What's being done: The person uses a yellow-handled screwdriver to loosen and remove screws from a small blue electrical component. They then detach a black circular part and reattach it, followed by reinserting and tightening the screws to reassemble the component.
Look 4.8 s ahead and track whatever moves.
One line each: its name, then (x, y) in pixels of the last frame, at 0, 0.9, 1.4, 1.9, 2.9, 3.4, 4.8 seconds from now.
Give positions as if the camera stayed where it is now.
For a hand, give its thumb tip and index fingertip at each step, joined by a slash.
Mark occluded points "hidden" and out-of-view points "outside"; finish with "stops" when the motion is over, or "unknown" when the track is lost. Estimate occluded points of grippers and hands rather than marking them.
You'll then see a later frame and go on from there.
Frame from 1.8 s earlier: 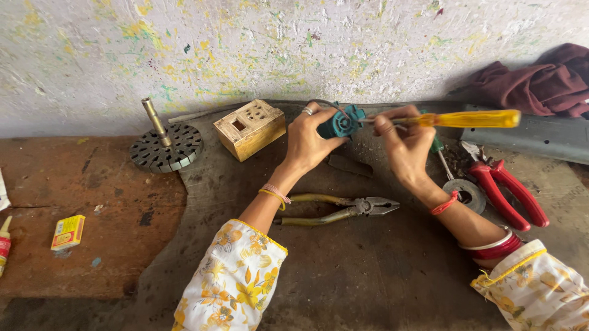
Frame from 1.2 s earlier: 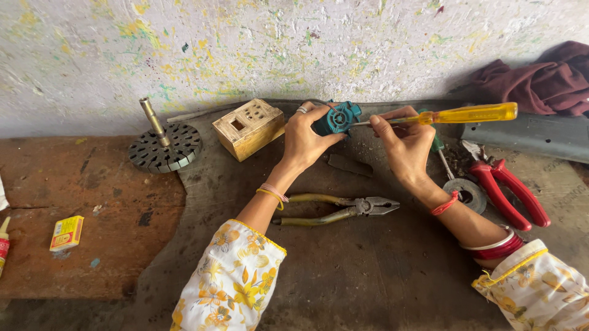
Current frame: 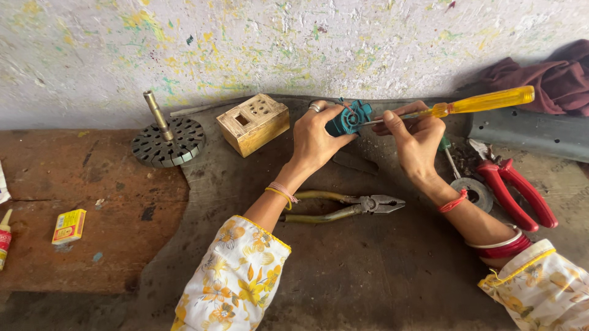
yellow-handled screwdriver: (447, 109) (434, 131) (418, 150) (423, 145) (464, 77) (432, 91) (392, 173)
left hand: (354, 136)/(348, 106) (356, 137)/(352, 109) (358, 138)/(352, 109) (360, 139)/(352, 98) (355, 128)/(340, 99) (351, 123)/(336, 98) (360, 124)/(336, 107)
right hand: (388, 113)/(392, 116) (373, 127)/(380, 124) (363, 135)/(374, 130) (365, 133)/(367, 126) (408, 99)/(407, 106) (419, 98)/(397, 124) (360, 142)/(360, 129)

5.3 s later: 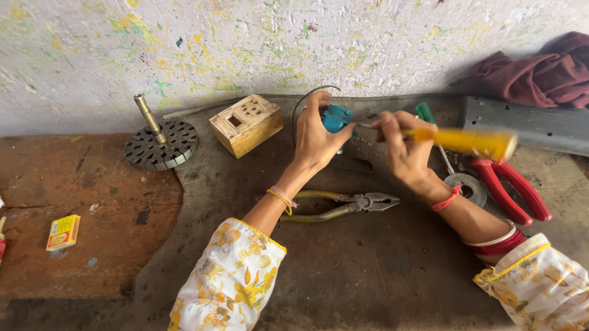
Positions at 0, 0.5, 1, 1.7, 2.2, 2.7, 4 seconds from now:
small blue electrical component with wire: (336, 119) (332, 111) (335, 114) (345, 128) (345, 129) (344, 128) (338, 122)
yellow-handled screwdriver: (428, 135) (408, 101) (377, 173) stops
left hand: (352, 125)/(328, 96) (343, 122)/(324, 85) (342, 127)/(331, 89) (354, 146)/(338, 90) (354, 146)/(344, 101) (354, 147)/(342, 102) (354, 135)/(328, 102)
right hand: (385, 113)/(375, 128) (378, 109)/(377, 137) (364, 125)/(375, 128) (346, 146)/(354, 108) (350, 152)/(347, 112) (343, 153)/(343, 113) (370, 130)/(363, 109)

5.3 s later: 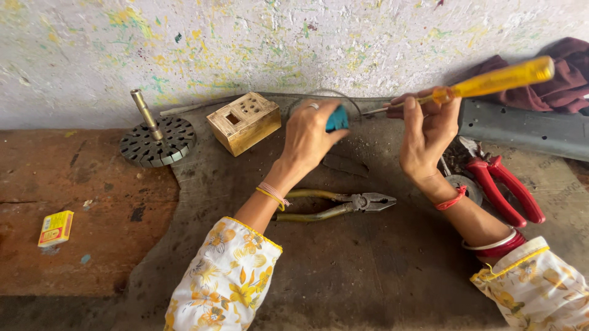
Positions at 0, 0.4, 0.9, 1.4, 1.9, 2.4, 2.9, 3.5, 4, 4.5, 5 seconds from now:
small blue electrical component with wire: (336, 119) (333, 119) (333, 121) (335, 120) (342, 126) (317, 116) (317, 116) (317, 116) (317, 116) (335, 121) (344, 130)
yellow-handled screwdriver: (455, 92) (430, 117) (413, 124) (398, 135) (414, 84) (414, 106) (410, 109) (406, 113) (406, 111) (391, 132) (375, 106)
left hand: (347, 132)/(340, 103) (339, 134)/(335, 102) (338, 135)/(336, 103) (340, 134)/(337, 104) (341, 141)/(344, 112) (380, 138)/(362, 145) (435, 154)/(429, 163) (428, 143)/(439, 131) (367, 124)/(376, 105) (335, 136)/(334, 103) (336, 127)/(346, 112)
right hand: (412, 98)/(425, 88) (388, 114)/(405, 107) (375, 122)/(389, 114) (367, 126)/(381, 123) (379, 105)/(391, 91) (374, 115)/(389, 104) (371, 115)/(385, 105) (368, 118)/(382, 109) (373, 119)/(387, 108) (365, 128)/(377, 122) (363, 122)/(368, 104)

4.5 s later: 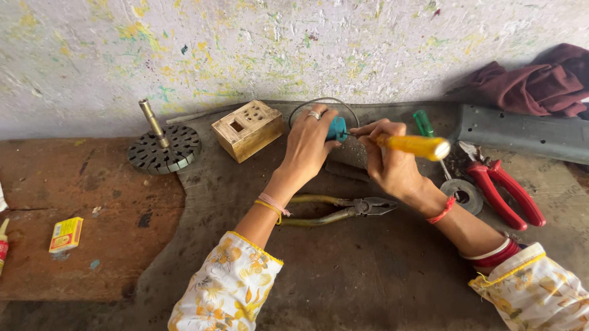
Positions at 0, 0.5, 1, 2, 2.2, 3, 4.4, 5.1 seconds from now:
small blue electrical component with wire: (335, 130) (344, 139) (331, 135) stops
yellow-handled screwdriver: (392, 142) (376, 115) (423, 103) (405, 105) (421, 98) (383, 115) (391, 109) (420, 98)
left hand: (335, 144)/(334, 112) (336, 134)/(346, 120) (330, 149)/(333, 117) (327, 149)/(337, 121) stops
right hand: (366, 137)/(378, 131) (363, 131)/(368, 113) (384, 115)/(395, 106) (373, 117)/(378, 111) (381, 111)/(391, 103) (362, 130)/(368, 121) (372, 124)/(379, 110) (384, 111)/(391, 102)

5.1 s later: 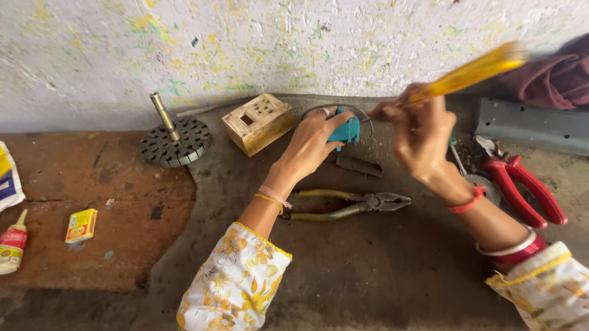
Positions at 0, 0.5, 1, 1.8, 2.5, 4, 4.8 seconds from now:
yellow-handled screwdriver: (436, 88) (424, 93) (411, 99) (438, 95) (416, 103) (417, 106) (398, 125)
left hand: (339, 144)/(349, 113) (338, 143)/(348, 112) (346, 138)/(342, 107) (346, 133)/(343, 119) (332, 118)/(328, 108) (349, 143)/(348, 109) (340, 145)/(343, 108)
right hand: (398, 102)/(405, 93) (391, 112)/(398, 104) (382, 118)/(390, 109) (400, 105)/(408, 101) (380, 119)/(388, 112) (384, 113)/(392, 108) (375, 127)/(382, 120)

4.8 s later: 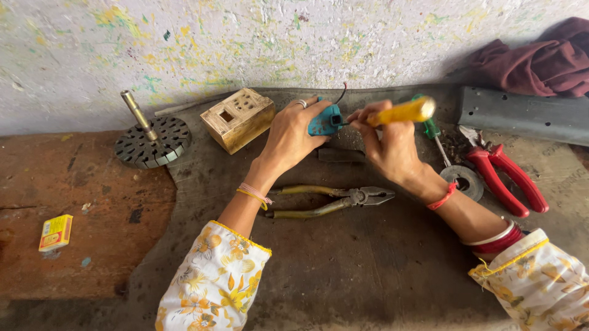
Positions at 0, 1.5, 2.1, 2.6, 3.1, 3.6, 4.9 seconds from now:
small blue electrical component with wire: (326, 120) (334, 115) (334, 114) (336, 117) (336, 113) (336, 115) (338, 118)
yellow-handled screwdriver: (382, 117) (374, 92) (373, 91) (376, 95) (374, 91) (373, 94) (375, 98)
green-handled screwdriver: (435, 136) (435, 136) (416, 73) (436, 49) (450, 47) (501, 9) (455, 59)
left hand: (326, 139)/(327, 102) (372, 107)/(370, 83) (370, 106)/(367, 85) (372, 110)/(372, 86) (370, 106)/(369, 84) (369, 108)/(368, 87) (369, 114)/(369, 93)
right hand: (359, 120)/(366, 112) (423, 98)/(437, 91) (417, 80)/(420, 56) (441, 67)/(414, 49) (461, 64)/(440, 40) (499, 46)/(474, 16) (472, 64)/(447, 40)

